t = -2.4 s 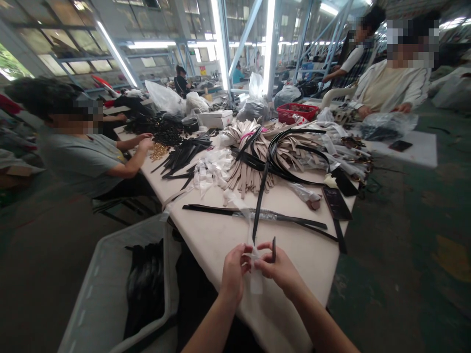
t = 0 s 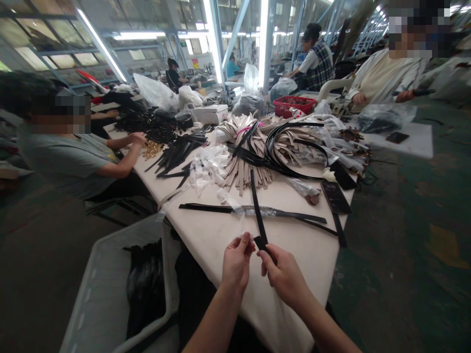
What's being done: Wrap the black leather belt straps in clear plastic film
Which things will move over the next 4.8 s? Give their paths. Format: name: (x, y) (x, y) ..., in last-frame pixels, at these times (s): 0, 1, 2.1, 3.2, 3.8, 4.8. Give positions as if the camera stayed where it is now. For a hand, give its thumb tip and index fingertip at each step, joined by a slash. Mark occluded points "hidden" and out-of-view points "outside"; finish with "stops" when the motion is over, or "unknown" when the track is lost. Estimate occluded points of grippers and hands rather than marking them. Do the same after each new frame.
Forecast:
black leather belt strap: (263, 238) (274, 246) (280, 254) (275, 258) (260, 251) (260, 248)
clear plastic film sleeve: (237, 209) (233, 217) (210, 227) (219, 241) (223, 240) (234, 242)
left hand: (249, 235)/(249, 239) (243, 252)/(249, 263) (250, 258)/(256, 275) (258, 249)/(253, 249) (265, 256)/(263, 251) (268, 255)/(268, 247)
right hand: (260, 251)/(260, 265) (254, 260)/(257, 272) (265, 265)/(270, 277) (277, 260)/(281, 270) (277, 255)/(280, 267) (274, 252)/(278, 262)

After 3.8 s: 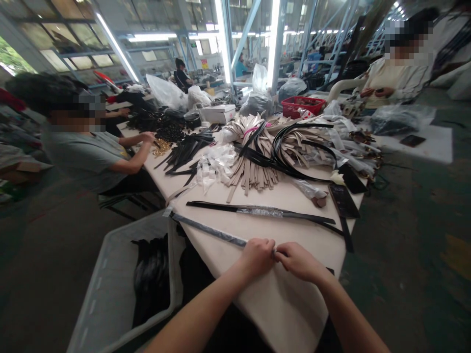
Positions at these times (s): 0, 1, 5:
black leather belt strap: (265, 250) (265, 248) (261, 218)
clear plastic film sleeve: (228, 237) (239, 240) (262, 219)
left hand: (270, 255)/(268, 250) (272, 255)/(272, 247) (228, 222)/(232, 218)
right hand: (282, 255)/(285, 267) (279, 252)/(282, 263) (271, 234)/(265, 240)

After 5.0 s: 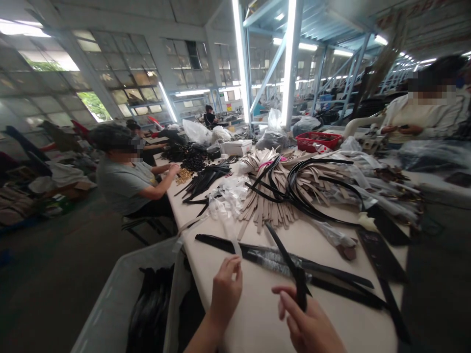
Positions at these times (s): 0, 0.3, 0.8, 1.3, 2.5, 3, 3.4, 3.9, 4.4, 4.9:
black leather belt strap: (300, 284) (333, 334) (350, 343) hidden (343, 333) (332, 325) (323, 327) outside outside (315, 341)
clear plastic film sleeve: (230, 233) (251, 252) (259, 265) (250, 257) (249, 254) (233, 255) (213, 264) (217, 277) (216, 274) (226, 272)
left hand: (239, 267)/(244, 263) (260, 322)/(267, 309) (269, 307)/(272, 315) (270, 299)/(271, 301) (253, 292)/(258, 301) (254, 309)/(258, 331) (235, 308)/(239, 322) (256, 324)/(259, 347) (257, 317)/(260, 343) (269, 335)/(267, 306)
right hand: (287, 297)/(280, 301) (263, 300)/(261, 313) (269, 311)/(272, 331) unknown

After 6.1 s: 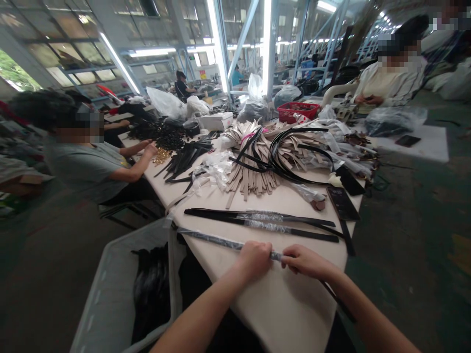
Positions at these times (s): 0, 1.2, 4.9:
black leather belt strap: (278, 257) (270, 243) (270, 228)
clear plastic film sleeve: (235, 245) (298, 245) (281, 231)
left hand: (265, 257)/(265, 253) (191, 241)/(190, 241) unknown
right hand: (283, 260)/(288, 271) (207, 249)/(206, 233) unknown

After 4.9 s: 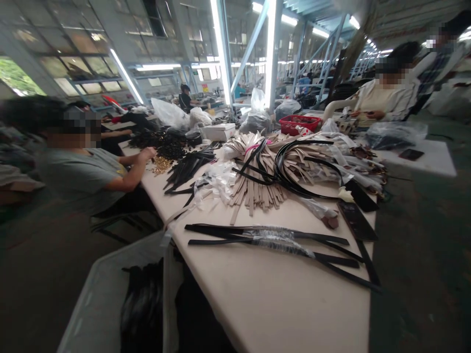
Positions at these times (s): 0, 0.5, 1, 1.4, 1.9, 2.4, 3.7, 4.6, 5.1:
clear plastic film sleeve: (184, 210) (180, 207) (196, 209) (209, 211) (231, 225) (243, 239) (261, 248) (252, 264) (236, 272)

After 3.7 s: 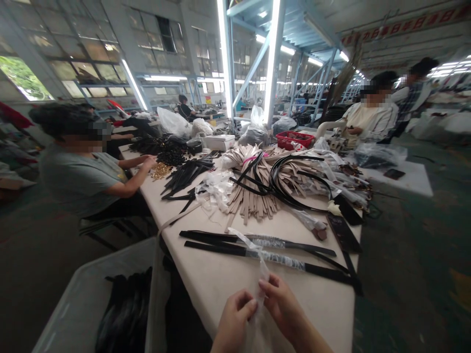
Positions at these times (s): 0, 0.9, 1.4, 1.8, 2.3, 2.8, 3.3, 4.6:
clear plastic film sleeve: (258, 257) (248, 273) (232, 280) (227, 270) (242, 240) (240, 235) (225, 234) (229, 234)
left hand: (260, 303)/(254, 314) (244, 256)/(242, 257) (211, 237)/(208, 236) (183, 232)/(179, 230) (187, 207)/(184, 210) (194, 205)/(188, 203) (263, 247)/(268, 256) (260, 252)/(261, 257)
right hand: (261, 284)/(258, 278) (256, 312)/(264, 321) (267, 328)/(270, 321) (281, 307)/(283, 308) (277, 247)/(280, 259) (274, 242)/(277, 254) (264, 245)/(264, 253) (318, 278)/(314, 290)

